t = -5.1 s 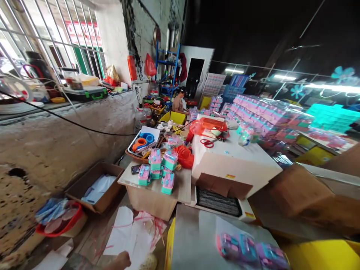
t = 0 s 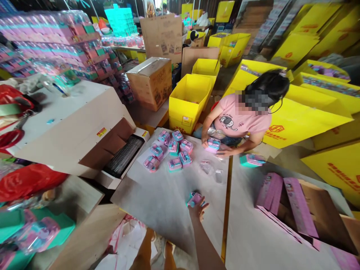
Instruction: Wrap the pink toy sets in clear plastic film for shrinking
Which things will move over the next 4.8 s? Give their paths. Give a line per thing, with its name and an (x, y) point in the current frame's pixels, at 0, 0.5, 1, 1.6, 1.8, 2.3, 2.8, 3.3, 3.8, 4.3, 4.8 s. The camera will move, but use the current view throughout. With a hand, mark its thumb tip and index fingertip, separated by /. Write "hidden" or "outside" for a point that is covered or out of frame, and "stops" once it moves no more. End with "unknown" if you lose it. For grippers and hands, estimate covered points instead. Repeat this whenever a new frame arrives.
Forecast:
pink and teal toy set: (195, 200) (196, 199) (180, 209) (170, 212) (191, 203) (201, 197) (210, 191) stops
pink and teal toy set: (175, 164) (175, 164) (175, 164) (175, 164) (175, 164) (176, 162) (171, 177) (162, 187) (162, 210) (153, 208) (137, 211)
right hand: (190, 203)/(204, 198) (193, 202)/(207, 200) (180, 215)/(195, 202) (175, 215)/(178, 207) (191, 201)/(199, 200) unknown

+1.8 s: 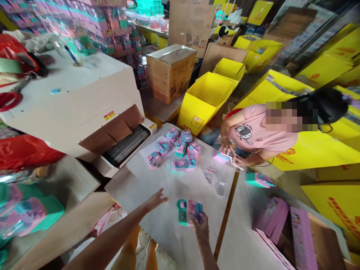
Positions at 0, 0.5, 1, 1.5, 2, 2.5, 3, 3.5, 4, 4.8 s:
pink and teal toy set: (190, 212) (201, 208) (211, 204) stops
pink and teal toy set: (179, 165) (181, 164) (178, 183) (173, 200) (173, 232) (165, 231) (148, 236) (147, 248) (146, 247) outside
left hand: (169, 198)/(164, 188) (178, 171)/(179, 158) (169, 193)/(171, 178) (153, 218)/(157, 211) (141, 245)/(152, 229) (123, 217)/(135, 194) outside/(116, 213) outside/(122, 238) (139, 259)/(146, 206) (103, 263)/(134, 213)

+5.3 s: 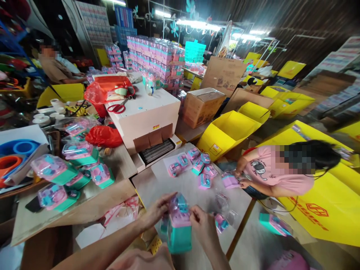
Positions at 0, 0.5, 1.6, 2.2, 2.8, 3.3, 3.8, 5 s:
pink and teal toy set: (178, 223) (171, 236) (158, 248) (161, 250) (160, 254) (156, 250) (158, 250) (154, 246)
left hand: (173, 204)/(176, 193) (177, 235)/(179, 203) (168, 251)/(170, 234) (173, 257)/(175, 238) (173, 260)/(175, 239) (167, 246)/(171, 222) (171, 254)/(173, 225) (167, 248)/(167, 221)
right hand: (193, 212)/(190, 218) (186, 219)/(179, 220) unknown

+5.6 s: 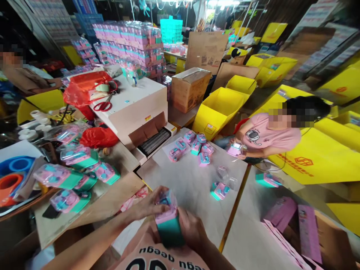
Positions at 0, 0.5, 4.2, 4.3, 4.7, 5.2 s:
pink and teal toy set: (168, 218) (166, 222) (119, 140) (119, 140) (119, 143) (105, 145)
red-handled scissors: (104, 105) (104, 105) (147, 158) (148, 159) (148, 158) (125, 125)
left hand: (170, 207)/(169, 194) (174, 208)/(175, 207) (110, 141)/(108, 142) (111, 141)/(109, 142) (111, 145)/(108, 144) (95, 148)/(93, 149)

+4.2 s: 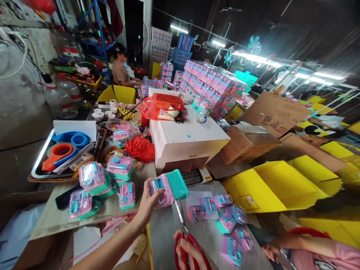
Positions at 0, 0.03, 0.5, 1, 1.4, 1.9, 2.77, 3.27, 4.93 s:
pink and teal toy set: (168, 189) (169, 190) (168, 196) (151, 185) (152, 184) (173, 190) (206, 261) outside outside
red-handled scissors: (186, 237) (185, 238) (185, 235) (176, 163) (173, 133) (176, 135) stops
left hand: (161, 188)/(155, 180) (162, 190)/(156, 181) (161, 198)/(155, 185) (143, 186)/(138, 178) (140, 185)/(138, 177) (165, 186)/(164, 179) (204, 248)/(204, 237) (210, 257)/(206, 249) (224, 269)/(218, 252)

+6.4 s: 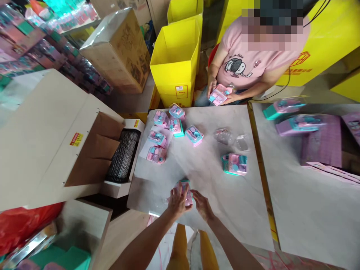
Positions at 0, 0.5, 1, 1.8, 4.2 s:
pink and teal toy set: (184, 193) (186, 192) (182, 189) (182, 185) (183, 185)
left hand: (189, 205)/(187, 184) (187, 198)/(187, 184) (180, 205)/(180, 191) (184, 196)/(183, 191) (181, 195)/(179, 189)
right hand: (193, 196)/(185, 192) (191, 192)/(186, 189) (186, 202)/(189, 192) (194, 190)/(190, 190) (189, 187)/(190, 187)

